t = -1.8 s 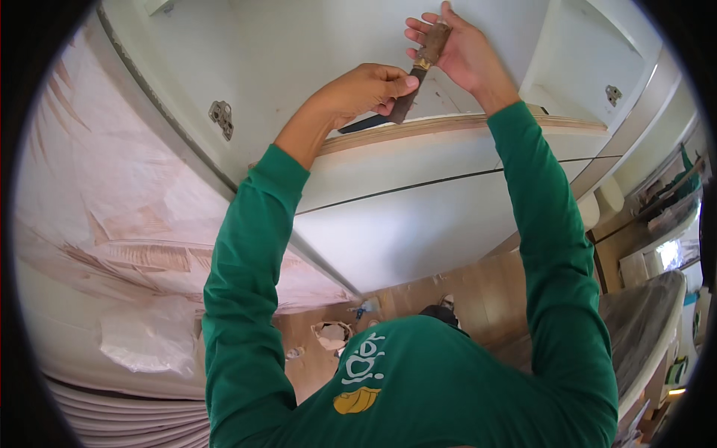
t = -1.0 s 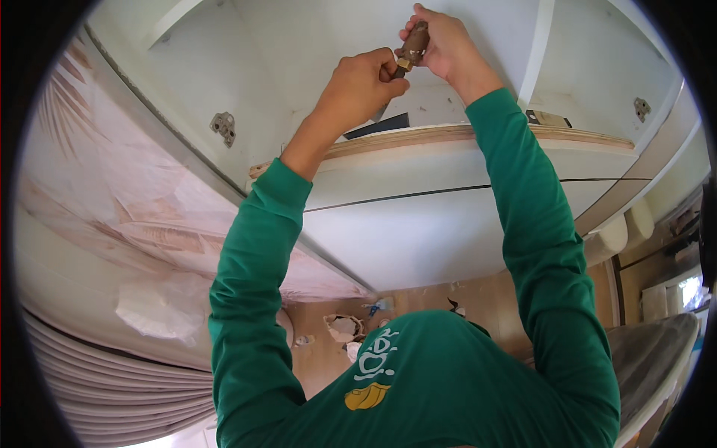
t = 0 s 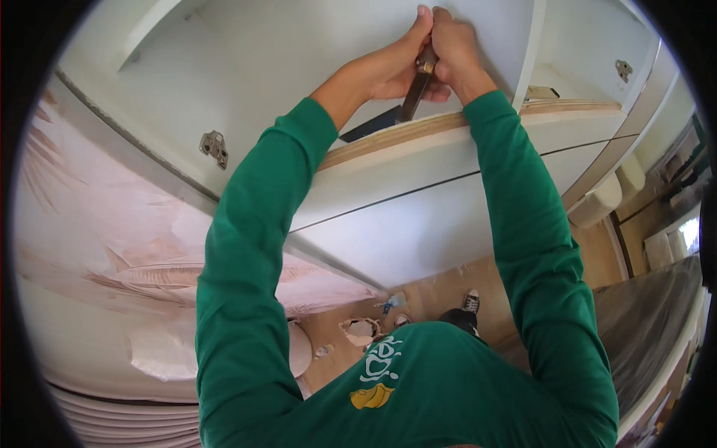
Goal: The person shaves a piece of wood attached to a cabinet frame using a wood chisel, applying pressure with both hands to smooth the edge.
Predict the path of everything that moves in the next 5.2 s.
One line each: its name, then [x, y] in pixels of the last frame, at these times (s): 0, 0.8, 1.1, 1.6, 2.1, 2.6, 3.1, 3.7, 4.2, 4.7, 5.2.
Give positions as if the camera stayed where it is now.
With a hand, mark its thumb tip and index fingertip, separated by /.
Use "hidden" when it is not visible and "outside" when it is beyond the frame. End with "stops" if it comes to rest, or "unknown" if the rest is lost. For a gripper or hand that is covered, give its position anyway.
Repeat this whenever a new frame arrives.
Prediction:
wood chisel with brown handle: [425, 68] [431, 79] [429, 80] [428, 78] [436, 79] [435, 86] [437, 84] [433, 73] [438, 72] [435, 81] [429, 89]
left hand: [437, 14]/[455, 62] [439, 12]/[460, 58] [434, 16]/[452, 59] [434, 18]/[449, 61] [438, 19]/[456, 58] [437, 30]/[454, 63] [440, 33]/[458, 65] [437, 25]/[457, 56] [439, 18]/[458, 54] [441, 35]/[458, 71] [432, 48]/[447, 76]
right hand: [443, 7]/[429, 26] [449, 16]/[434, 26] [443, 17]/[427, 29] [440, 22]/[429, 32] [449, 21]/[439, 27] [445, 28]/[429, 37] [453, 25]/[436, 34] [448, 14]/[431, 29] [458, 13]/[435, 24] [458, 23]/[437, 36] [439, 34]/[420, 51]

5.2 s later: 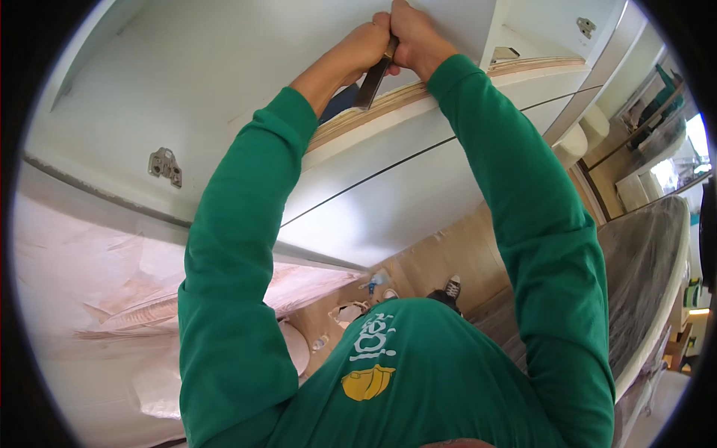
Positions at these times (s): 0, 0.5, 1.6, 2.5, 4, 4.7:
wood chisel with brown handle: [387, 59] [386, 44] [388, 59] [390, 62] [364, 66] [392, 52]
left hand: [387, 17]/[405, 44] [396, 0]/[406, 36] [390, 16]/[396, 51] [411, 43]/[410, 60] [402, 51]/[391, 61] [418, 44]/[409, 52]
right hand: [392, 3]/[373, 22] outside/[388, 5] [395, 11]/[378, 18] [398, 7]/[386, 24] [367, 15]/[376, 16] outside/[399, 4]

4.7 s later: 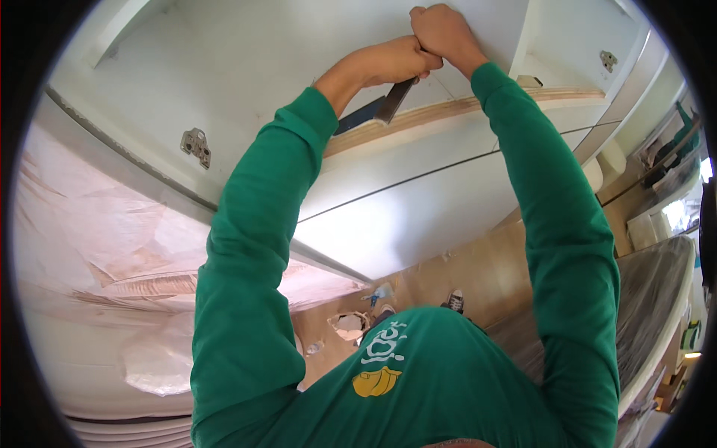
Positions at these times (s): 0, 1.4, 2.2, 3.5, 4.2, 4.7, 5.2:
wood chisel with brown handle: [412, 73] [396, 78] [395, 83] [379, 81] [394, 69] [389, 69] [418, 94]
left hand: [437, 67]/[428, 74] [431, 71]/[414, 81] [431, 72]/[413, 83] [410, 72]/[393, 80] [422, 60]/[393, 77] [397, 82]/[387, 80] [356, 171]/[318, 135]
right hand: [411, 18]/[423, 26] [402, 28]/[409, 33] [393, 34]/[405, 40] [390, 16]/[397, 37] [389, 19]/[404, 28] [393, 28]/[419, 26] [436, 98]/[415, 85]

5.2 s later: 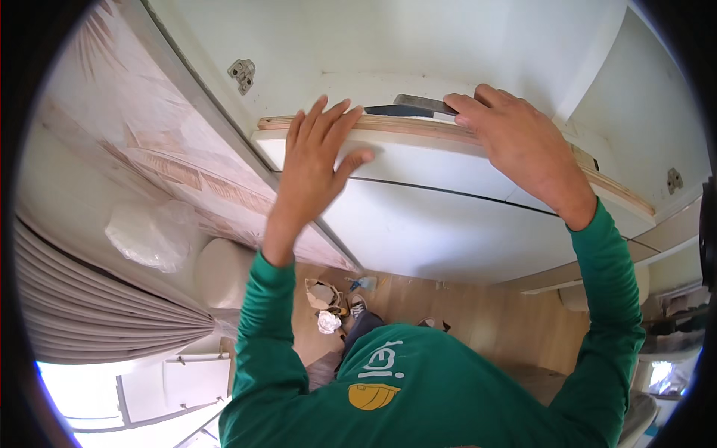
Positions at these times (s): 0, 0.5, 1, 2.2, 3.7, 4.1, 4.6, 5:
wood chisel with brown handle: [457, 111] [441, 107] [446, 108] [442, 110] [432, 110] [441, 110] [426, 99] [412, 109]
left hand: [369, 152]/[352, 106] [327, 140]/[297, 110] [324, 151]/[292, 129] [322, 157]/[293, 142] [314, 155]/[290, 139] stops
right hand: [471, 122]/[459, 102] [451, 104]/[420, 98] [467, 113]/[423, 104] [467, 116]/[419, 106] [456, 108]/[412, 105] [462, 112]/[411, 106] [447, 108]/[400, 102] [435, 113]/[391, 106]

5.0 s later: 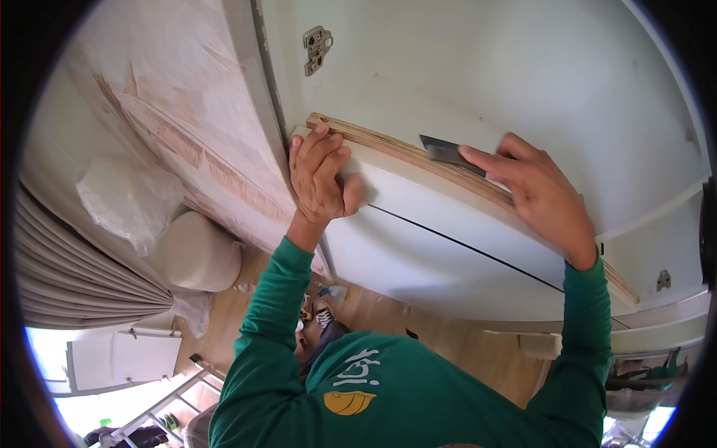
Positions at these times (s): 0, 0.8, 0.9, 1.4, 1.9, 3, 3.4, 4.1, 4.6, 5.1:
wood chisel with brown handle: [486, 166] [567, 233] [557, 270] [418, 221] [459, 126] [398, 118] [400, 126] [388, 128] [403, 132] [390, 126]
left hand: [358, 176]/[344, 148] [352, 172]/[341, 146] [366, 168]/[358, 137] [477, 158]/[454, 150] [384, 141]/[405, 101] [417, 78]/[371, 98] [411, 83]/[372, 104] [397, 86]/[364, 105] [403, 90]/[368, 109] [390, 86]/[356, 107]
right hand: [505, 178]/[467, 154] [560, 234]/[561, 225] [551, 269]/[548, 268] [433, 202]/[411, 192] [446, 132]/[445, 128] [395, 121]/[400, 122] [394, 134]/[403, 134] [386, 138]/[391, 140] [393, 138]/[402, 143] [382, 138]/[390, 140]

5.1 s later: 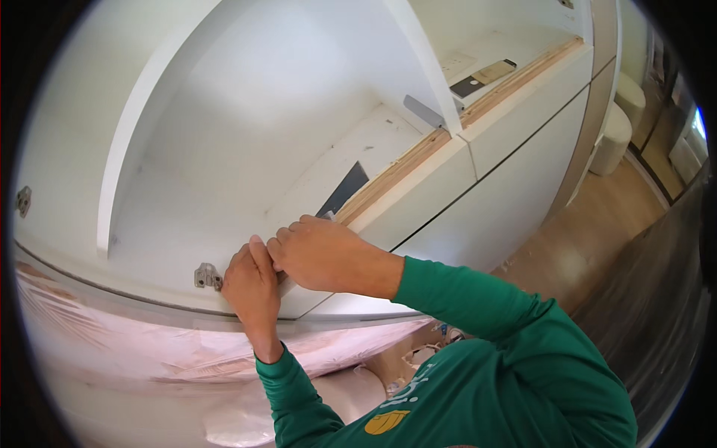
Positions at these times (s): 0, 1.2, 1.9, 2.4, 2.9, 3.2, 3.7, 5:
wood chisel with brown handle: [285, 250] [296, 252] [287, 252] [291, 247] [301, 243] [303, 243] [284, 246] [298, 243]
left hand: [253, 239]/[264, 263] [260, 231]/[273, 251] [251, 241]/[258, 268] [256, 237]/[265, 262] [263, 227]/[273, 254] [273, 215]/[280, 242] [254, 233]/[264, 256] [265, 220]/[275, 248]
right hand: [288, 262]/[294, 255] [298, 258]/[299, 253] [286, 266]/[298, 260] [292, 261]/[303, 258] [305, 256]/[308, 251] [310, 250]/[310, 243] [292, 264]/[292, 253] [303, 255]/[310, 245]

